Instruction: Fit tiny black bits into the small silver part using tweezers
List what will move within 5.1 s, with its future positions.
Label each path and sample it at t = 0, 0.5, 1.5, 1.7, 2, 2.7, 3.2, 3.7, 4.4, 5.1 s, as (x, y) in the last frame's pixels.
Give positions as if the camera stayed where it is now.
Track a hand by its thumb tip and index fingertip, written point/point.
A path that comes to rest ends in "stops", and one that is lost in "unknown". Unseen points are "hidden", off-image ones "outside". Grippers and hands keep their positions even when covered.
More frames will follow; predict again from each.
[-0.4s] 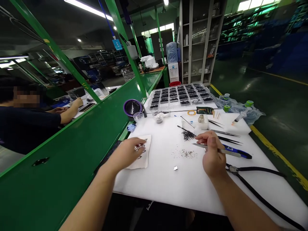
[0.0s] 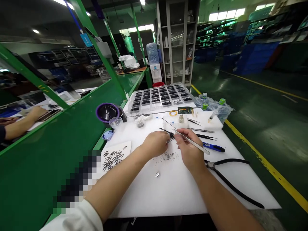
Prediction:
silver tweezers: (192, 141) (199, 141) (189, 136) (187, 135) (182, 141) (181, 146) (180, 149) (180, 148) (180, 147) (183, 140)
small silver metal part: (157, 175) (157, 175) (157, 175) (157, 175) (157, 175) (157, 175) (157, 175) (157, 175) (157, 175) (155, 147)
small black U-shaped piece: hidden hidden hidden (158, 145) (158, 144) (157, 146) (158, 147) (155, 148) (152, 149) (152, 149)
left hand: (170, 145)/(170, 140) (167, 137)/(165, 133) (155, 142)/(154, 144) (154, 144)/(155, 144) (155, 144)/(156, 145) (154, 147)/(155, 147) (154, 148)/(157, 148) (148, 149)/(150, 152) (153, 181)/(167, 179) (154, 149)/(156, 144)
right hand: (177, 134)/(176, 132) (186, 131)/(183, 130) (173, 140)/(180, 147) (175, 130)/(175, 139) (166, 140)/(170, 148) (171, 149)/(167, 149) (170, 150)/(166, 151) (170, 149)/(166, 150) (170, 148)/(167, 150) (168, 144)/(166, 143)

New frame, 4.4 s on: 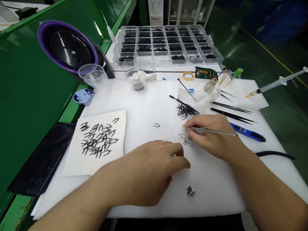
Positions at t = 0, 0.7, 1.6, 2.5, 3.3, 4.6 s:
silver tweezers: (211, 131) (228, 123) (155, 100) hidden (292, 197) (257, 215)
small silver metal part: (191, 191) (170, 128) (104, 93) (102, 92) (138, 99) (151, 105)
left hand: (166, 174)/(186, 172) (170, 132)/(174, 124) (100, 91)/(108, 84) (97, 92)/(105, 85) (139, 96)/(148, 96) (150, 101)/(157, 104)
right hand: (190, 129)/(185, 132) (192, 124)/(189, 123) (161, 106)/(161, 113) (186, 128)/(187, 133) (209, 142)/(196, 136) outside

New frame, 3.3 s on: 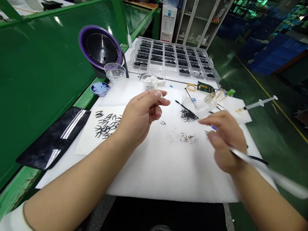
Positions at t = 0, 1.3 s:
silver tweezers: (257, 166) (237, 187)
small silver metal part: (161, 96) (170, 101)
left hand: (164, 93)/(167, 95) (170, 98)/(174, 102)
right hand: (208, 134)/(199, 129) (264, 198)/(240, 206)

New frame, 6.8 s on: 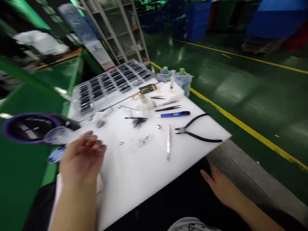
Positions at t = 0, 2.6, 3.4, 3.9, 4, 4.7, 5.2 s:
silver tweezers: (169, 142) (169, 142) (169, 142) (178, 140) (179, 140) (138, 117) (145, 118)
small silver metal part: (88, 136) (71, 145) (81, 142) (82, 146) (86, 144) (103, 145) (106, 143)
left hand: (81, 135)/(89, 136) (67, 141)/(77, 138) (75, 139)/(81, 140) (86, 145)/(86, 143) (89, 143)/(91, 141) (107, 145)/(108, 139) (109, 145)/(109, 139)
right hand: (203, 170)/(205, 161) (201, 170)/(198, 158) (173, 162)/(174, 141) unknown

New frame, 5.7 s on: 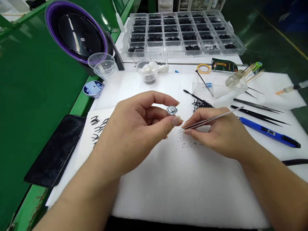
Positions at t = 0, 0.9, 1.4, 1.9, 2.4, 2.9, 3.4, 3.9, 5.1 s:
silver tweezers: (211, 119) (209, 119) (209, 121) (252, 112) (246, 119) (246, 120) (247, 147) (280, 121) (221, 127)
small silver metal part: (172, 110) (173, 112) (173, 113) (173, 117) (178, 125) (178, 126) (177, 126) (178, 124) (179, 130)
left hand: (182, 120)/(177, 107) (183, 121)/(178, 110) (181, 121)/(177, 111) (180, 121)/(177, 118) (183, 130)/(183, 126) (183, 130)/(183, 127) (178, 128)/(184, 125) (177, 124)/(184, 126) (180, 134)/(183, 130)
right hand: (187, 131)/(186, 130) (186, 132)/(185, 132) (187, 132)/(185, 133) (198, 122)/(202, 121) (194, 128)/(201, 125) (193, 129)/(199, 126) (194, 135)/(196, 136) (214, 129)/(221, 123) (195, 129)/(191, 127)

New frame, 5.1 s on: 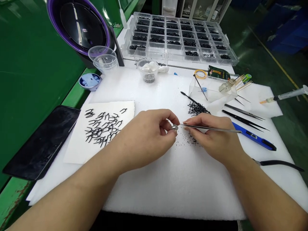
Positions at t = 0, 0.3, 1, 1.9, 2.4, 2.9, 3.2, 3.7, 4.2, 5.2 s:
silver tweezers: (212, 128) (216, 126) (232, 138) (231, 141) (230, 148) (251, 137) (219, 126) (213, 125) (212, 125) (222, 120)
small silver metal part: (174, 128) (174, 130) (174, 130) (174, 130) (176, 129) (175, 128) (174, 123) (174, 122) (173, 122) (175, 127)
left hand: (175, 132)/(178, 128) (178, 133)/(176, 130) (176, 134)/(174, 131) (175, 134)/(174, 132) (179, 129)/(178, 130) (178, 128)/(179, 129) (176, 122)/(176, 123) (175, 123)/(175, 123) (176, 123)/(175, 123) (180, 133)/(178, 128)
right hand: (189, 128)/(185, 127) (190, 128)/(189, 126) (187, 135)/(189, 133) (188, 136)/(187, 133) (189, 136)/(189, 134) (197, 130)/(199, 127) (192, 127)/(192, 124) (189, 126)/(187, 123) (188, 126)/(186, 123) (190, 124)/(193, 122)

